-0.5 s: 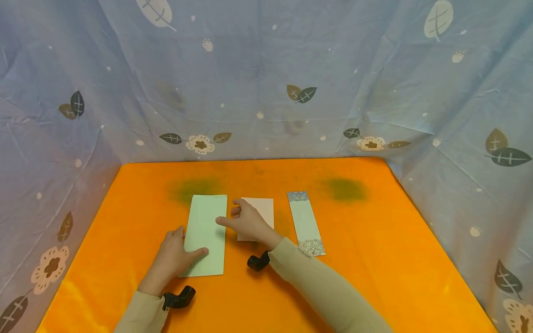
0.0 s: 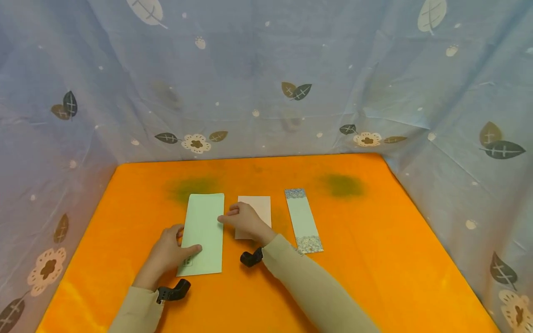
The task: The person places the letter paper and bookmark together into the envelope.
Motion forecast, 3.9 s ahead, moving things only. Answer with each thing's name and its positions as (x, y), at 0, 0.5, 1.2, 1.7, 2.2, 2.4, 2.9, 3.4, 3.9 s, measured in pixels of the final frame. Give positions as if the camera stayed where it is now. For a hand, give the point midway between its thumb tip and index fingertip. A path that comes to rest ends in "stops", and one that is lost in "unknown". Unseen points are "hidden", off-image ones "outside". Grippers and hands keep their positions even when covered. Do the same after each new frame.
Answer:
left hand: (192, 238) (192, 236) (192, 236) (190, 234) (184, 225) (185, 222) (191, 222) (193, 222) (200, 220)
right hand: (224, 214) (224, 215) (225, 214) (224, 206) (229, 201) (230, 200) (239, 200) (247, 208) (246, 213)

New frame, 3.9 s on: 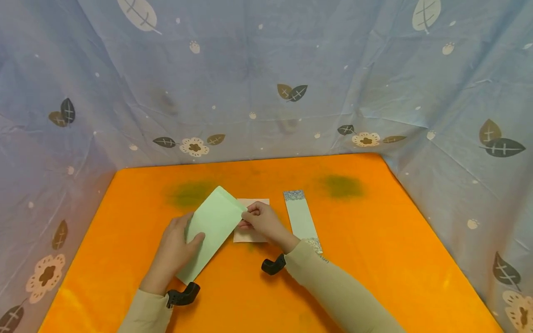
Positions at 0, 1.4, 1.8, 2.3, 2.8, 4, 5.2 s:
light green envelope: (208, 233) (202, 229) (202, 231) (200, 233) (201, 232) (198, 234) (197, 235)
left hand: (197, 224) (206, 229) (206, 231) (204, 232) stops
right hand: (243, 215) (241, 219) (244, 217) (240, 218) (246, 211) (264, 206) (265, 209)

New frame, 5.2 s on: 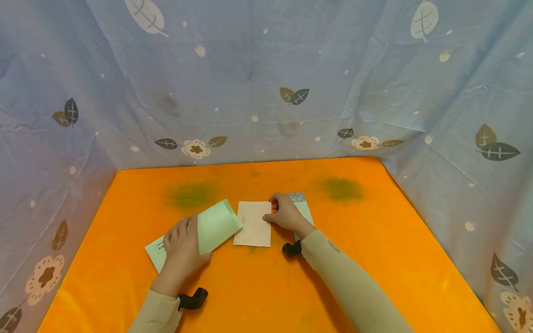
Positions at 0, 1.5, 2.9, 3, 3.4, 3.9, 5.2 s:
light green envelope: (199, 236) (201, 235) (209, 230) stops
folded pale pink letter paper: (253, 223) (271, 208) (264, 192) (263, 192) (264, 195) (260, 197) (257, 207)
left hand: (204, 235) (206, 235) (215, 233) stops
right hand: (266, 211) (294, 196) (290, 195) (289, 196) (291, 196) (284, 197) (277, 204)

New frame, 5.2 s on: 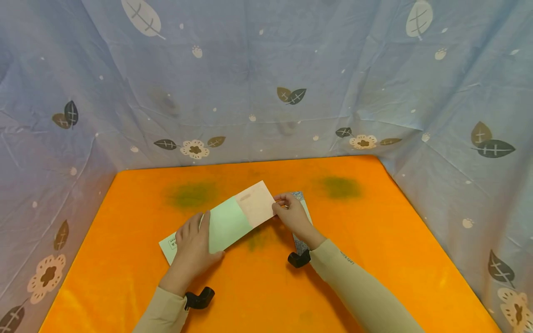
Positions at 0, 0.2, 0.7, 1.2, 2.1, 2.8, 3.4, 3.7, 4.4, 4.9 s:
right hand: (274, 203) (273, 204) (272, 208) (269, 211) (262, 216) (256, 221) (254, 221) (257, 220) (293, 203) (309, 203)

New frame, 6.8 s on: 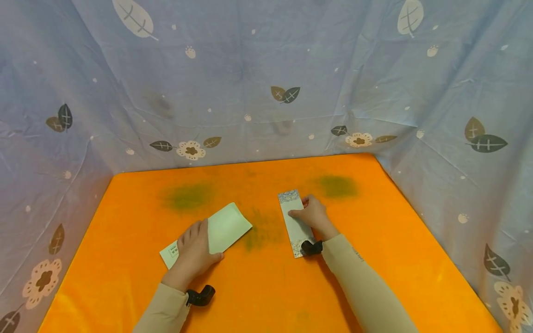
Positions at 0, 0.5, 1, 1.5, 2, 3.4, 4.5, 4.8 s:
light green envelope: (209, 238) (209, 238) (209, 237) (209, 237) (209, 237) (213, 234) (217, 230) (218, 229)
white bookmark with glittery ends: (296, 223) (296, 224) (297, 223) (298, 223) (306, 218) (290, 199) (275, 195) (272, 199)
right hand: (297, 208) (300, 208) (302, 208) (304, 207) (312, 200) (309, 191) (293, 196) (289, 202)

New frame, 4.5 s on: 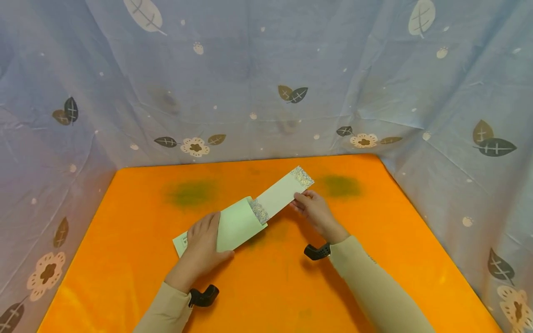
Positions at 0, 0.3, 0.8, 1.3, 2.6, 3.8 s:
white bookmark with glittery ends: (281, 194) (278, 199) (273, 203) (274, 205) (267, 209) (262, 215)
right hand: (298, 195) (294, 202) (294, 202) (306, 191) (297, 198) (291, 204)

